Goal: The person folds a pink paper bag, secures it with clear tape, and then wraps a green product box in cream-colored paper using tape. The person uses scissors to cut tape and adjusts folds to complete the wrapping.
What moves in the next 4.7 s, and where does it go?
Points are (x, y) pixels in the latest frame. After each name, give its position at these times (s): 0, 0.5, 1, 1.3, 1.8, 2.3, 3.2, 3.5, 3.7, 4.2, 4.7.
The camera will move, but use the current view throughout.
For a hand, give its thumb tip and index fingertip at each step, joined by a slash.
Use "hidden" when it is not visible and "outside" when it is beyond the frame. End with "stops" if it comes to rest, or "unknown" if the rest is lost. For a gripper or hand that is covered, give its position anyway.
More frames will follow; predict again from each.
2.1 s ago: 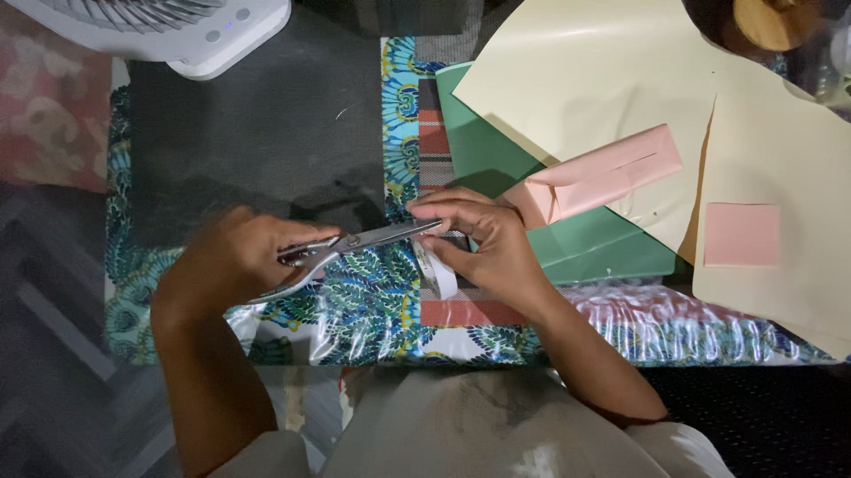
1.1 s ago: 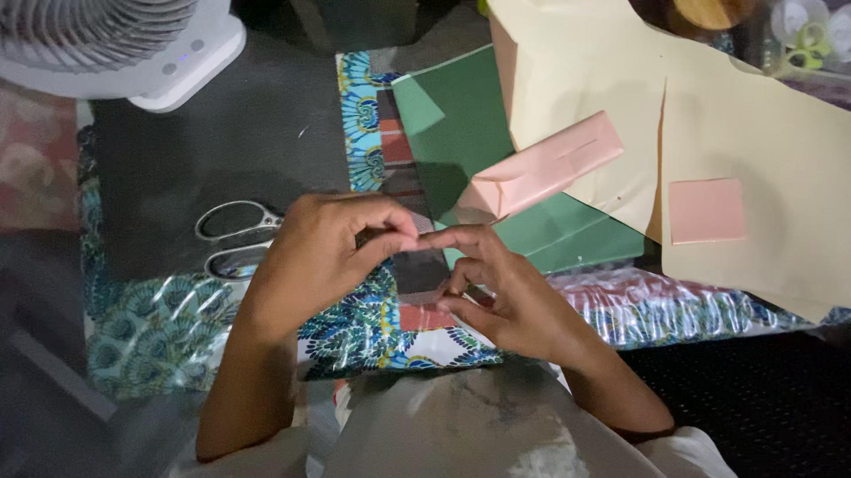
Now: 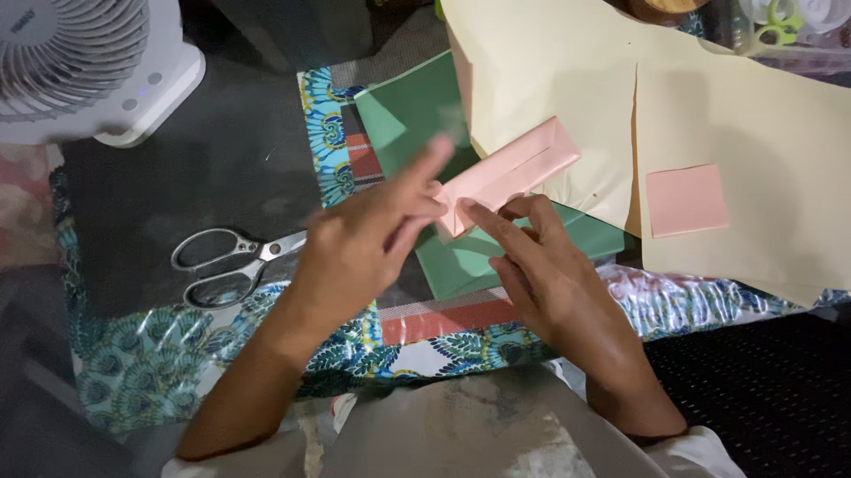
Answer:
box wrapped in pink paper: (507, 177) (506, 176) (505, 172) (501, 172) (498, 169) (504, 162) (501, 159) (499, 161) (501, 163) (506, 167) (510, 165)
piece of clear tape: (452, 125) (414, 57) (435, 44) (441, 48) (459, 76) (455, 109) (428, 71) (457, 102) (445, 94) (457, 151) (467, 195)
left hand: (440, 214)/(435, 140) (433, 203)/(407, 77) (440, 184)/(419, 64) (448, 194)/(428, 62) (448, 199)/(448, 82) (448, 193)/(438, 125) (451, 197)/(421, 102) (448, 220)/(444, 137) (450, 213)/(441, 120) (442, 190)/(445, 178) (458, 203)/(461, 186)
right hand: (494, 263)/(465, 202) (494, 262)/(464, 211) (508, 260)/(455, 206) (506, 265)/(455, 202) (502, 263)/(457, 204) (494, 254)/(462, 195) (487, 255)/(468, 187) (496, 263)/(483, 195) (497, 265)/(466, 200) (500, 262)/(472, 208) (500, 265)/(489, 214)

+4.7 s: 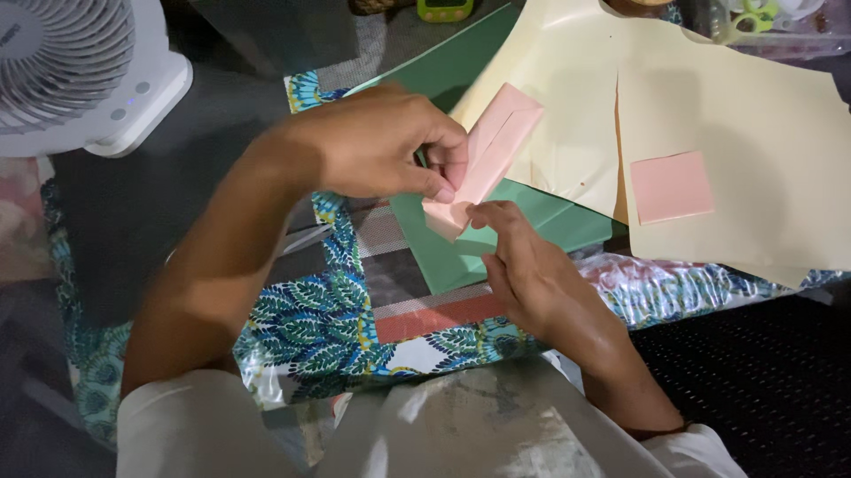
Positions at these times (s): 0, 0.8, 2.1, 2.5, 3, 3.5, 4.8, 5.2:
roll of clear tape: hidden hidden hidden hidden (563, 285) (583, 264) (575, 212) (425, 283)
box wrapped in pink paper: (487, 157) (489, 157) (483, 161) (485, 156) (491, 159) (436, 116) (445, 163) (438, 139)
left hand: (443, 199)/(446, 182) (446, 194)/(450, 183) (461, 198)/(444, 150) (480, 160)/(451, 137) (493, 234)/(472, 126) (350, 136)/(343, 83) (404, 206)/(357, 117) (420, 273)/(403, 215)
right hand: (489, 259)/(474, 209) (490, 259)/(474, 207) (496, 259)/(482, 210) (502, 262)/(485, 205) (541, 258)/(535, 192) (551, 218)/(555, 165) (551, 181)/(564, 88) (549, 278)/(478, 174)

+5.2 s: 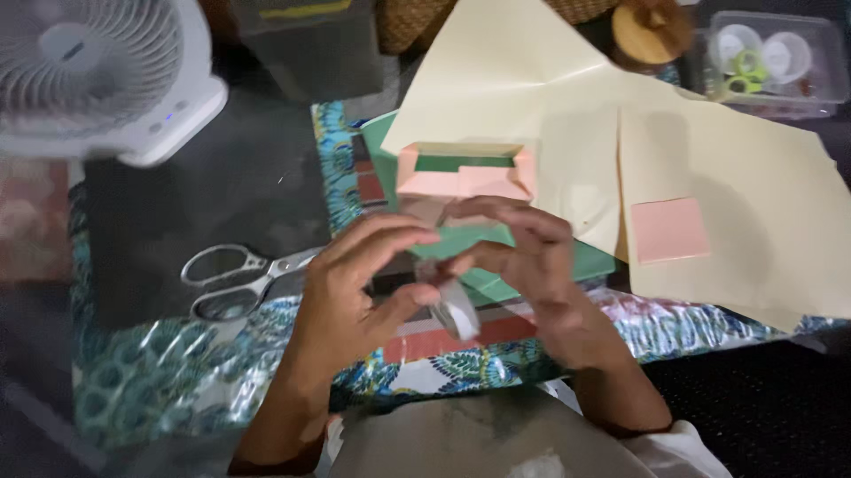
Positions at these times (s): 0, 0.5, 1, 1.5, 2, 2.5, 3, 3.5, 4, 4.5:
silver scissors: (266, 272) (266, 272) (266, 272) (266, 272) (266, 272) (266, 272) (280, 260) (259, 254) (300, 271) (296, 268)
roll of clear tape: (449, 303) (396, 281) (379, 284) (373, 278) (382, 310) (383, 307) (397, 301) (392, 295) (391, 297) (407, 298)
left hand: (441, 294)/(429, 239) (381, 255)/(374, 246) (378, 250)/(366, 237) (364, 246)/(356, 243) (343, 235)/(332, 232) (345, 226)/(334, 220) (231, 283)/(248, 230) (263, 276)/(242, 247) (293, 294)/(306, 245) (285, 284)/(280, 262)
right hand: (566, 306)/(503, 207) (420, 285)/(422, 195) (410, 285)/(413, 221) (380, 308)/(396, 211) (372, 287)/(383, 216) (369, 283)/(352, 233) (380, 272)/(357, 223) (382, 261)/(360, 212) stops

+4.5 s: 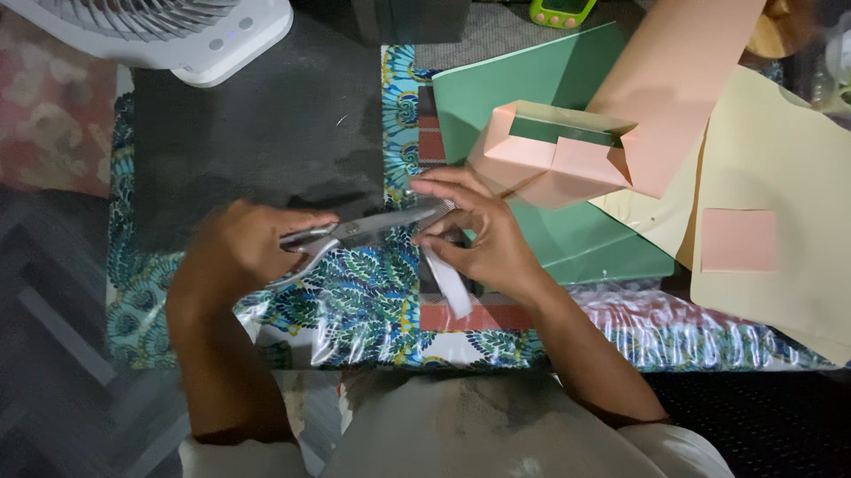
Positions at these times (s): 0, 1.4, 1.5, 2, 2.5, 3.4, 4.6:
silver scissors: (339, 234) (255, 220) stops
roll of clear tape: (447, 281) (593, 315) (683, 289) (623, 266) (615, 270) (549, 301) hidden
box wrapped in pink paper: (551, 155) (551, 155) (551, 155) (525, 179) (517, 174) (459, 173) (467, 169)
green folded sheet: (545, 173) (545, 173) (545, 173) (545, 173) (545, 173) (484, 207) (469, 232)
piece of clear tape: hidden hidden outside (464, 4) (470, 49) (440, 120) (458, 152)
left hand: (322, 248)/(321, 226) (419, 144)/(413, 93) (447, 135)/(425, 24) (458, 151)/(441, 22) (464, 163)/(464, 60) (425, 123)/(427, 114) (452, 139)/(440, 128)
right hand: (425, 244)/(410, 186) (618, 256)/(610, 198) (668, 209)/(677, 168) (573, 184)/(565, 156) (568, 189)/(559, 166) (482, 244)/(500, 199) (485, 229)/(514, 209)

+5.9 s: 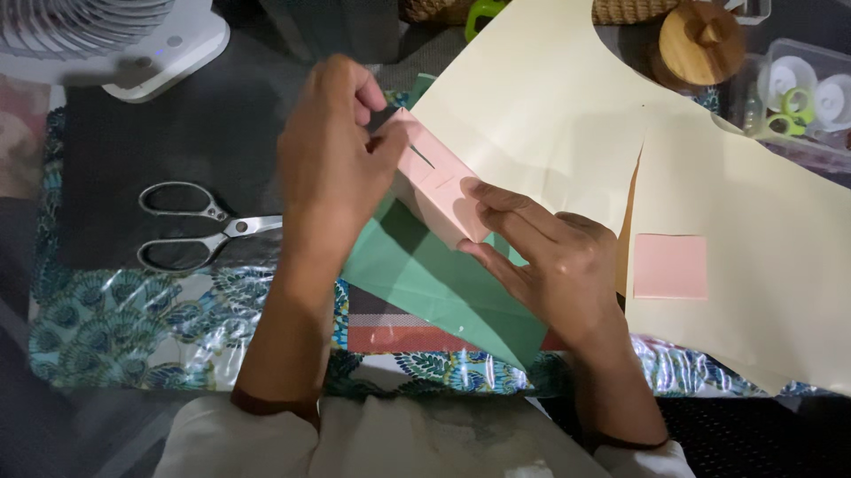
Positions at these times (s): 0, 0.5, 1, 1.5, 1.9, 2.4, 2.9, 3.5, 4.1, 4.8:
silver scissors: (223, 227) (223, 227) (223, 227) (223, 227) (223, 227) (223, 227) (223, 227) (223, 227) (251, 226) (288, 246)
roll of clear tape: hidden hidden hidden (408, 307) (403, 314) (363, 270) (369, 290) (375, 285) (393, 296) (395, 291)
box wrapped in pink paper: (435, 181) (449, 184) (437, 187) (465, 186) stops
left hand: (411, 123)/(368, 99) (460, 176)/(423, 130) (370, 159)/(401, 135) (445, 354)/(452, 260) (415, 314)/(423, 290) (364, 255)/(357, 244) (347, 211)/(342, 206) (304, 199)/(316, 159) (223, 248)/(249, 190) (287, 262)/(304, 217)
right hand: (468, 242)/(489, 218) (468, 244)/(487, 218) (469, 253)/(498, 207) (595, 316)/(526, 193) (518, 270)/(449, 175) (356, 302)/(375, 186) (374, 274)/(369, 239) (371, 266)/(349, 213) (382, 253)/(368, 206) (378, 250)/(363, 203)

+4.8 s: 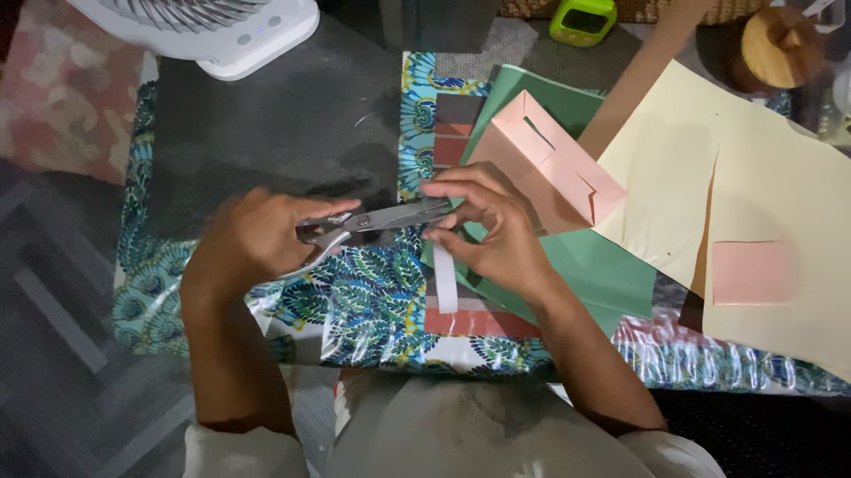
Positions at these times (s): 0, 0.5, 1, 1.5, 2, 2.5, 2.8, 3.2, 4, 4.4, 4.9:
silver scissors: (348, 223) (329, 218) (315, 208) stops
roll of clear tape: (444, 275) (447, 282) (464, 311) (537, 354) hidden hidden hidden (554, 296) (447, 243) (455, 264) (460, 269)
box wrapped in pink paper: (547, 163) (547, 163) (547, 163) (547, 163) (504, 156) (497, 156) (502, 167) (538, 160) stops
piece of clear tape: hidden (441, 193) (429, 210) (483, 195) (534, 183) (527, 193) hidden hidden hidden hidden hidden
left hand: (341, 241)/(360, 198) (305, 233)/(329, 196) (426, 222)/(427, 187) (469, 184)/(459, 169) (531, 173)/(517, 166) (522, 184)/(493, 172) (485, 145)/(449, 132) (469, 156)/(466, 145) (434, 211)/(429, 208) (430, 194)/(425, 189) (345, 194)/(350, 157)
right hand: (429, 234)/(420, 187) (434, 243)/(426, 175) (443, 277)/(433, 211) (527, 312)/(541, 227) (567, 247)/(558, 191) (562, 256)/(530, 201) (566, 261)/(528, 201) (574, 286)/(599, 203) (425, 256)/(450, 184) (441, 228)/(452, 211) (440, 230)/(421, 195)

